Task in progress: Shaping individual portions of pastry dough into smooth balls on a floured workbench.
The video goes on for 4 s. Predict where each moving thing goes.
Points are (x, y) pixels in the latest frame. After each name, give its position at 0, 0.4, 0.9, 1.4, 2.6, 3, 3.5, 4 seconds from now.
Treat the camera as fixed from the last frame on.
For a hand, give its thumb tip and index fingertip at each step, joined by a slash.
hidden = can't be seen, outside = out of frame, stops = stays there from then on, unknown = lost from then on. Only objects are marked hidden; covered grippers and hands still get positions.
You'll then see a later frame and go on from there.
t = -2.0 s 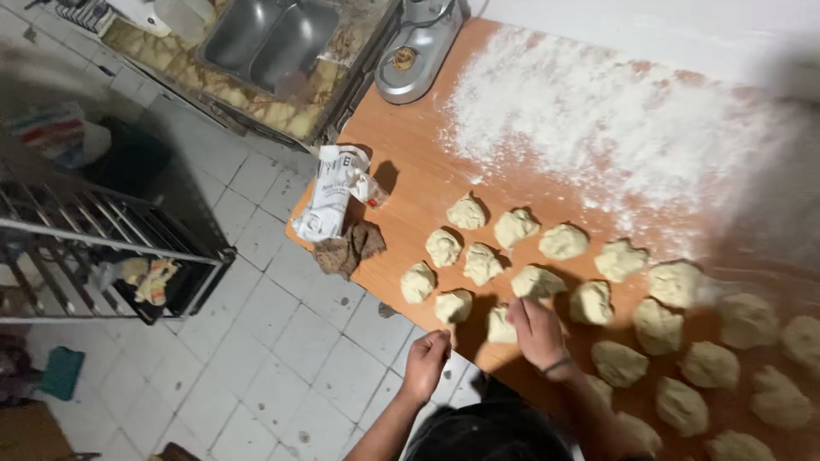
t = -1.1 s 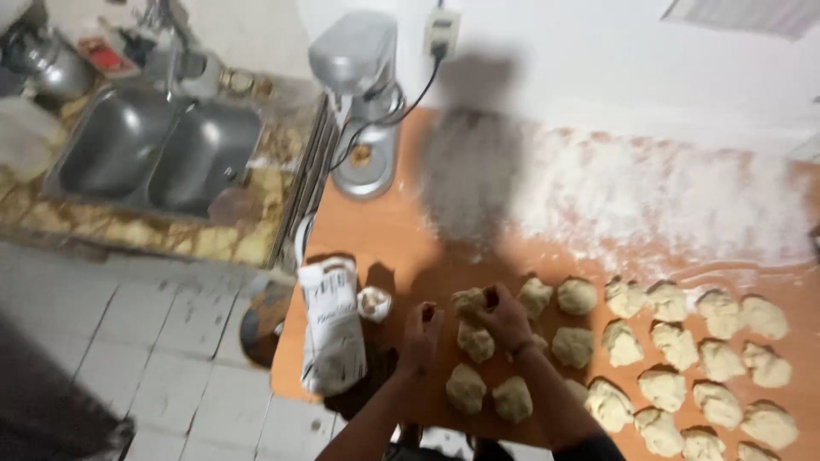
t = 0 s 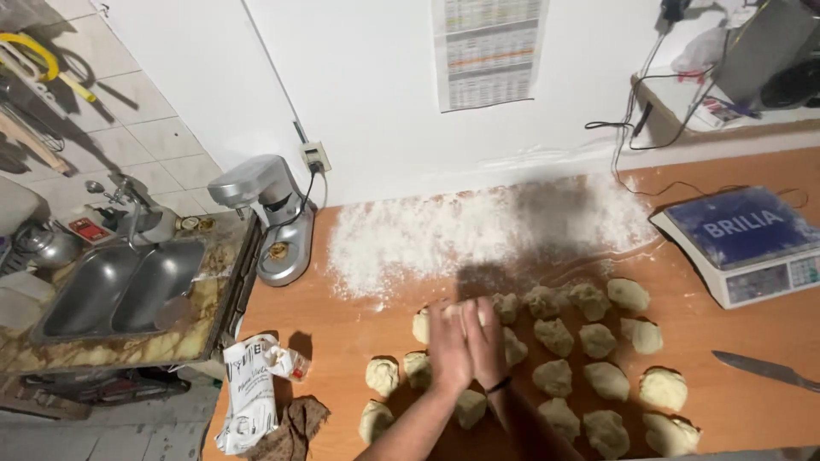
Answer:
pale dough portion: (459, 311) (488, 316) (470, 313) (449, 324) (431, 351) (432, 350) (426, 352) (420, 354)
left hand: (446, 309)/(460, 307) (461, 302)/(468, 293) (425, 296)/(443, 301) (416, 305)/(424, 296) (418, 319)/(436, 327) (417, 323)/(435, 327) (414, 319)/(429, 329) (403, 316)/(418, 334)
right hand: (479, 308)/(476, 304) (516, 295)/(491, 304) (489, 311)/(486, 300) (461, 328)/(470, 312) (432, 331)/(448, 334) (431, 329)/(440, 333) (428, 331)/(441, 335) (440, 339)/(442, 336)

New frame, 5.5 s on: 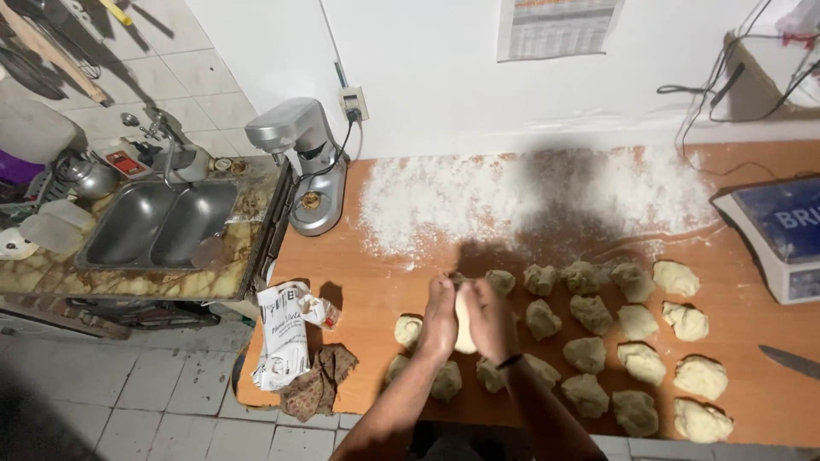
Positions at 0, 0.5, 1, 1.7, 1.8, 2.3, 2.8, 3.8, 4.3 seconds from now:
pale dough portion: (464, 319) (475, 309) (465, 300) (478, 295) (487, 302) (486, 300) (509, 304) (479, 310) (492, 301)
left hand: (450, 281)/(458, 283) (446, 279)/(453, 265) (443, 268)/(467, 261) (451, 248)/(482, 234) (443, 253)/(484, 234) (435, 241)/(484, 220) (439, 256)/(488, 225) (426, 254)/(473, 230) (446, 270)/(495, 257)
right hand: (465, 289)/(464, 292) (495, 294)/(495, 276) (462, 279)/(467, 256) (455, 320)/(475, 272) (465, 321)/(482, 277) (464, 320)/(488, 269) (483, 327)/(508, 268) (458, 333)/(477, 279) (464, 328)/(484, 274)

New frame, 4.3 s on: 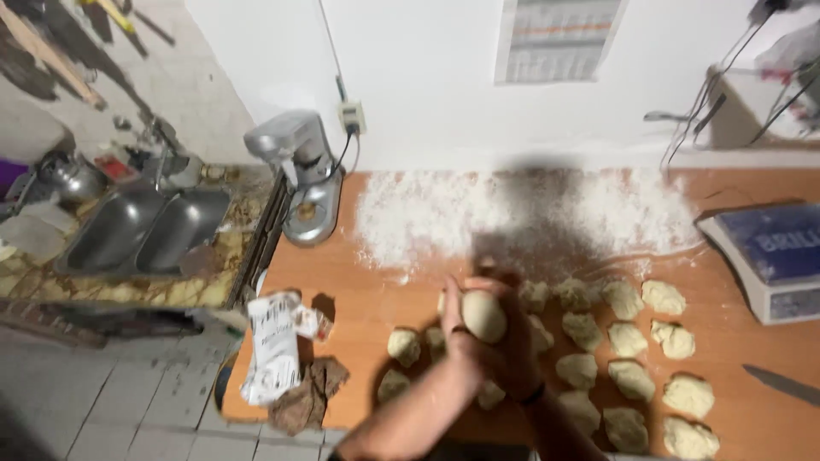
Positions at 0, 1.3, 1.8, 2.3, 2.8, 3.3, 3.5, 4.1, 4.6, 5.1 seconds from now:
pale dough portion: (483, 315) (476, 340) (488, 326) (492, 324) (478, 337) (484, 336) (474, 333) (386, 329) (301, 349) (296, 352)
left hand: (438, 283)/(486, 271) (419, 281)/(462, 252) (445, 281)/(481, 268) (422, 276)/(467, 252) (422, 280)/(467, 253) (417, 291)/(460, 261) (411, 296)/(448, 262) (311, 288)/(353, 245) (250, 300)/(298, 257) (234, 308)/(289, 264)
right hand: (454, 342)/(475, 288) (456, 375)/(475, 309) (467, 351)/(482, 294) (463, 355)/(489, 299) (452, 381)/(478, 304) (456, 339)/(483, 300) (446, 359)/(465, 305) (356, 358)/(374, 299) (255, 396)/(279, 326) (261, 372)/(280, 320)

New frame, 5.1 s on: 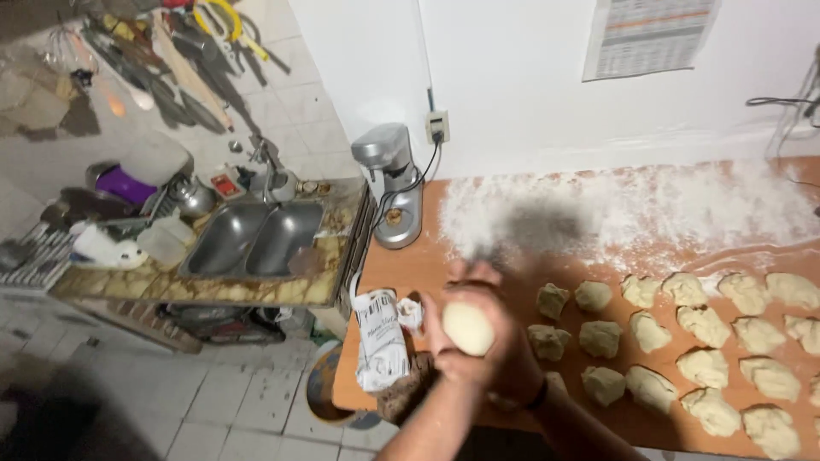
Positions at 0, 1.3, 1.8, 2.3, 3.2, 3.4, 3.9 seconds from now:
pale dough portion: (468, 327) (580, 315) (491, 323) (458, 311) (485, 271) (478, 254) (483, 186)
left hand: (399, 287)/(444, 248) (512, 287)/(512, 257) (447, 291)/(493, 285) (436, 299)/(475, 295) (500, 332)/(482, 310) (465, 260)/(475, 252) (489, 331)/(464, 293)
right hand: (445, 341)/(464, 291) (597, 283)/(567, 284) (533, 334)/(526, 319) (448, 335)/(453, 300) (480, 282)/(482, 271) (473, 280)/(476, 251) (477, 199)/(483, 181)

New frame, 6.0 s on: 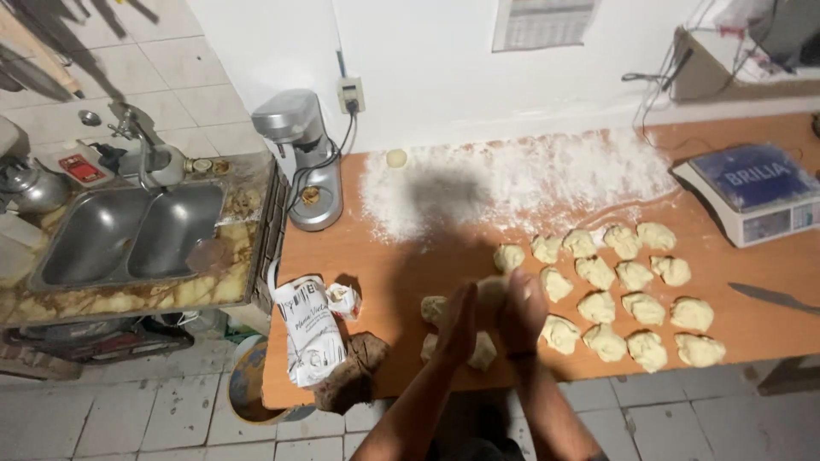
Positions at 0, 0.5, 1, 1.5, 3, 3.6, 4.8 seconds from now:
pale dough portion: (491, 296) (532, 287) (555, 281) (535, 290) (532, 297) (539, 279) (520, 281)
left hand: (480, 309)/(476, 280) (513, 257)/(510, 257) (540, 246)/(536, 255) (537, 247)/(533, 253) (519, 261)/(527, 265) (512, 254)/(511, 261) (502, 264)/(518, 257)
right hand: (515, 278)/(504, 289) (539, 272)/(550, 265) (564, 247)/(553, 265) (532, 262)/(531, 262) (535, 273)/(532, 264) (550, 247)/(542, 265) (539, 279)/(540, 272)

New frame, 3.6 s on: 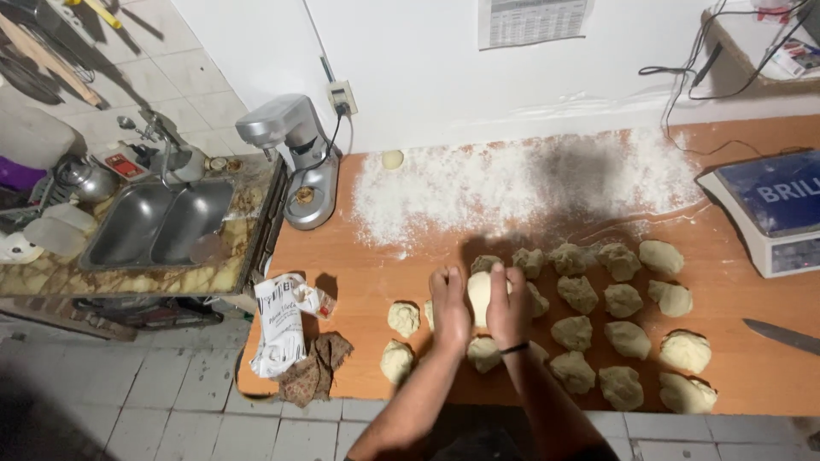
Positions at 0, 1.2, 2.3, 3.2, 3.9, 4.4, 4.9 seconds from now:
pale dough portion: (480, 297) (457, 298) (548, 300) (440, 296) (451, 299) (461, 273) (485, 233)
left hand: (456, 269)/(460, 275) (444, 279)/(464, 272) (505, 246)/(544, 229) (392, 250)/(438, 209) (402, 249)/(455, 227) (416, 218)/(464, 192) (430, 214)/(463, 186)
right hand: (497, 265)/(493, 281) (476, 297)/(481, 290) (517, 322)/(544, 270) (416, 325)/(435, 264) (413, 325)/(434, 271) (435, 300)/(453, 235) (460, 254)/(471, 208)

